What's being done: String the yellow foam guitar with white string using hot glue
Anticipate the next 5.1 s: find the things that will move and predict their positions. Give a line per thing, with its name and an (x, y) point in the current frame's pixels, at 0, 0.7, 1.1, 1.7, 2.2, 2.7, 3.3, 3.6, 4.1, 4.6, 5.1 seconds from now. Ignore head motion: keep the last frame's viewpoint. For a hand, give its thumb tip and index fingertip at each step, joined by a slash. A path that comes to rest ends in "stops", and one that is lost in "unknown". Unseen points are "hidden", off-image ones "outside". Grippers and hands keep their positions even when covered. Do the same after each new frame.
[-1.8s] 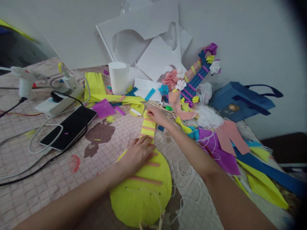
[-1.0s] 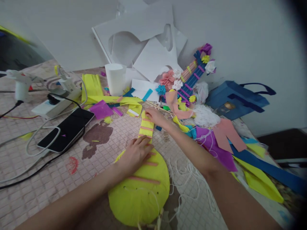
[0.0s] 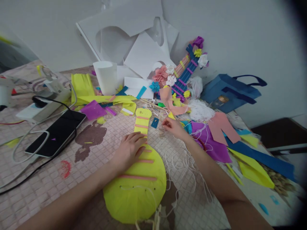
right hand: (163, 126)/(162, 126) (146, 112)/(144, 113) (145, 112)/(142, 114) (144, 112)/(142, 112) (144, 111)/(143, 114) (145, 112)/(142, 113) (158, 114)/(156, 114) (163, 129)/(163, 129) (163, 131)/(161, 132) (152, 116)/(151, 114) (147, 113)/(147, 113)

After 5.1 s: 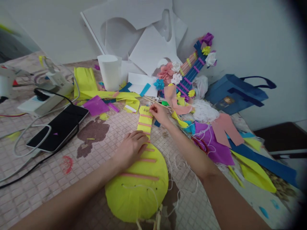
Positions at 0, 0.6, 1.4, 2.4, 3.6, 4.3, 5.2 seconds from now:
right hand: (151, 111)/(150, 111) (151, 111)/(150, 112) (155, 110)/(149, 109) (168, 133)/(166, 133) (153, 110)/(151, 113) (152, 114)/(150, 113) (153, 111)/(152, 111)

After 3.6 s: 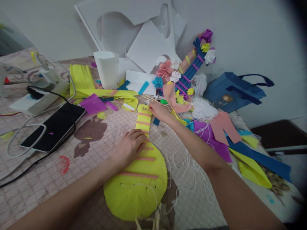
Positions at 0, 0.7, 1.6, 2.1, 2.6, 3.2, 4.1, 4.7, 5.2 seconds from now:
yellow foam guitar with pink stripes: (137, 166) (137, 166) (137, 166) (137, 166) (137, 166) (137, 166) (140, 162) (140, 148) (140, 147)
left hand: (145, 144)/(148, 141) (144, 143)/(147, 142) (144, 144)/(147, 142) (145, 144)/(147, 142) (144, 144)/(147, 142) (144, 142)/(148, 139) (137, 138)/(136, 130) (131, 126)/(130, 122) (133, 127)/(132, 123)
right hand: (151, 109)/(150, 111) (151, 112)/(149, 111) (152, 109)/(151, 110) (151, 109)/(149, 112) (152, 109)/(150, 110) (157, 110)/(155, 108) (153, 148)/(147, 136) (161, 137)/(156, 130) (173, 128)/(170, 126)

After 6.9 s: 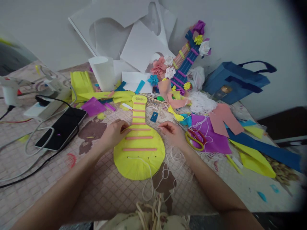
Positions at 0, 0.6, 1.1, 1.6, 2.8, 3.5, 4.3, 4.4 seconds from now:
length of white string: (152, 181) (152, 181) (152, 181) (141, 185) (126, 193) stops
left hand: (129, 130)/(128, 130) (129, 130)/(127, 129) (132, 147)/(132, 148) (126, 161)/(126, 162) (118, 163)/(118, 162) (118, 164)/(119, 163) (118, 164)/(119, 161) (118, 165)/(121, 158)
right hand: (161, 129)/(159, 128) (138, 151)/(137, 153) (143, 150)/(140, 151) (139, 153)/(135, 155) (128, 160)/(125, 163) (127, 161)/(126, 164) (126, 162)/(124, 167) (125, 163)/(123, 166)

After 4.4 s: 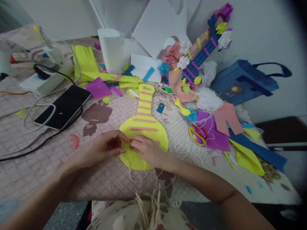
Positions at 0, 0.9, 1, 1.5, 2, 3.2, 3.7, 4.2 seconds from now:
left hand: (126, 150)/(128, 144) (134, 118)/(134, 116) (133, 118)/(133, 117) stops
right hand: (131, 149)/(129, 152) (172, 122)/(169, 120) (171, 122)/(168, 118) (168, 119)/(166, 120) (154, 139)/(152, 140) (146, 146)/(144, 149) (144, 147)/(143, 149) (144, 149)/(138, 150)

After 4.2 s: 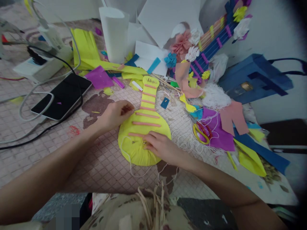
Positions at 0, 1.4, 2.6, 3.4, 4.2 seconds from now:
right hand: (146, 145)/(140, 145) (171, 114)/(169, 111) (159, 146)/(157, 147) (160, 148)/(156, 148) (158, 147)/(155, 149)

